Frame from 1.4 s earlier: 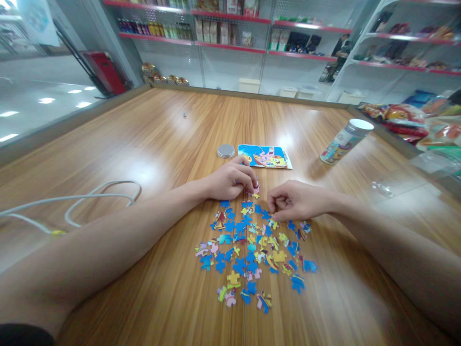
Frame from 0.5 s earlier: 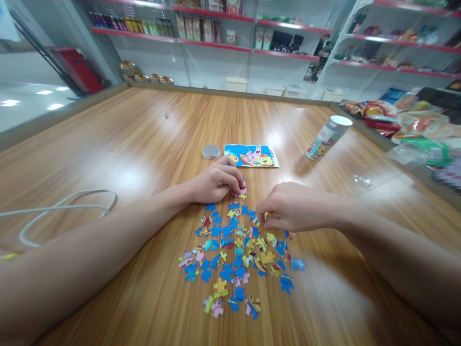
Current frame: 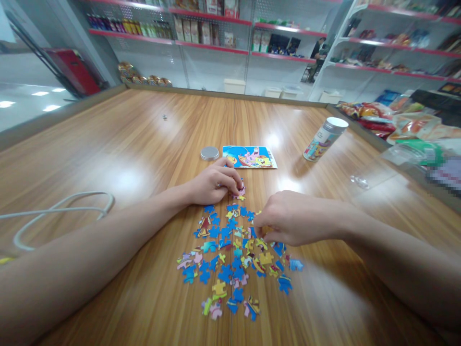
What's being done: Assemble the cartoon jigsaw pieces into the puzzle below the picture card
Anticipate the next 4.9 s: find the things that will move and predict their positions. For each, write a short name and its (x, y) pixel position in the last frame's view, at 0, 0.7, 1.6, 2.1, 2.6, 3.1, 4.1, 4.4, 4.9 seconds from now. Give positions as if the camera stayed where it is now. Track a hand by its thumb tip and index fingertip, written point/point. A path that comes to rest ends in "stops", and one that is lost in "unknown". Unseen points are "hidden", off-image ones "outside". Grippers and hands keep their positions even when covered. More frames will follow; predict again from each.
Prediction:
blue jigsaw piece: (296, 264) (296, 264) (296, 264) (315, 272) stops
red and orange jigsaw piece: hidden hidden (295, 256) (288, 255) (288, 255) (288, 255) (276, 247) (272, 225) (249, 193)
right hand: (268, 233)/(268, 238) (268, 244)/(272, 243) (299, 244)/(301, 246) (297, 253)/(305, 245) (293, 249)/(302, 253) (288, 237)/(295, 243) (279, 247)/(287, 244) (281, 221)/(282, 226) (256, 197)/(256, 193)

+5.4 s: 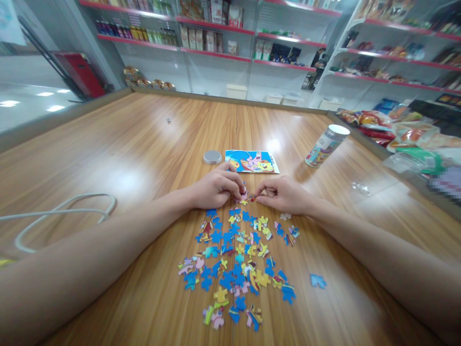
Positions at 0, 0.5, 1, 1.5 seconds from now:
right hand: (258, 199)/(258, 197) (256, 201)/(255, 195) (254, 202)/(252, 196) (256, 205)/(252, 206)

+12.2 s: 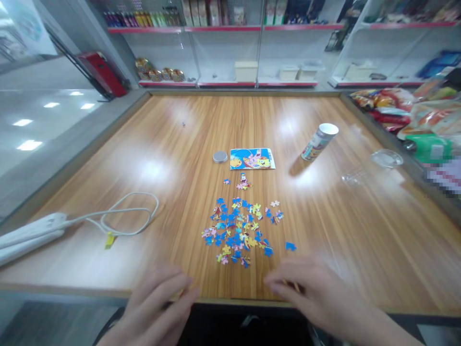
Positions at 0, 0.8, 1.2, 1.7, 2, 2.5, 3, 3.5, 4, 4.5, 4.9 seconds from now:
left hand: (190, 281)/(211, 273) (247, 189)/(250, 186) (247, 187)/(250, 185) (247, 186)/(250, 189) (246, 186)/(250, 189) (247, 186)/(250, 187) (245, 180)/(250, 179) (246, 185)/(245, 186) (245, 180)/(247, 181) (244, 177)/(244, 177) (245, 179)/(242, 180)
right hand: (262, 267)/(254, 272) (223, 239)/(223, 237) (252, 188)/(251, 187) (259, 185)/(257, 185) (261, 186)/(256, 186) (262, 191)/(257, 186) (258, 190)/(257, 185) (257, 189)/(257, 191) (258, 186)/(256, 186) (258, 188)/(254, 186) (258, 191)/(254, 188)

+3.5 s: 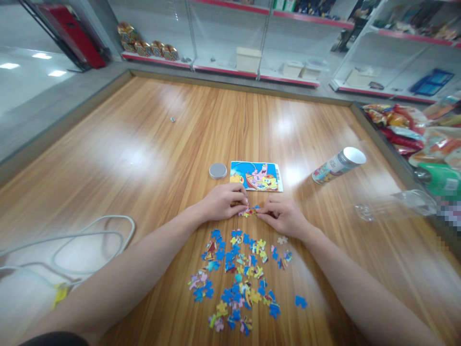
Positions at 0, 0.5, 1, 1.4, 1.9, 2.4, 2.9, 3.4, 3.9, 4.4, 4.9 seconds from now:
yellow patterned jigsaw piece: hidden hidden hidden hidden hidden hidden hidden hidden (253, 239) (252, 228) (252, 222)
left hand: (247, 208)/(245, 208) (246, 203)/(248, 204) (245, 197)/(244, 196) (246, 200)/(242, 201) (246, 201)/(241, 203) (246, 202)/(241, 203) (247, 207)/(245, 205) (249, 212)/(248, 206) (248, 212)/(251, 205) (247, 211)/(251, 212) (246, 212)/(250, 215)
right hand: (259, 215)/(259, 216) (262, 212)/(259, 210) (261, 213)/(256, 208) (260, 216)/(256, 211) (260, 218)/(257, 214) (259, 218)/(255, 213) (258, 218)/(256, 214) (259, 217)/(255, 213) (256, 251)/(255, 243) (253, 229)/(256, 230) (259, 221)/(252, 220)

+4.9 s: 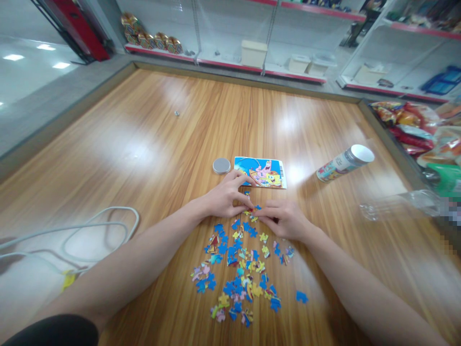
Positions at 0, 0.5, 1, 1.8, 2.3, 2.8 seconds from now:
right hand: (262, 217)/(254, 216) (256, 223)/(251, 220) (254, 224)/(254, 217) (252, 220)/(253, 213) (253, 220)/(253, 222) (254, 223)/(260, 231)

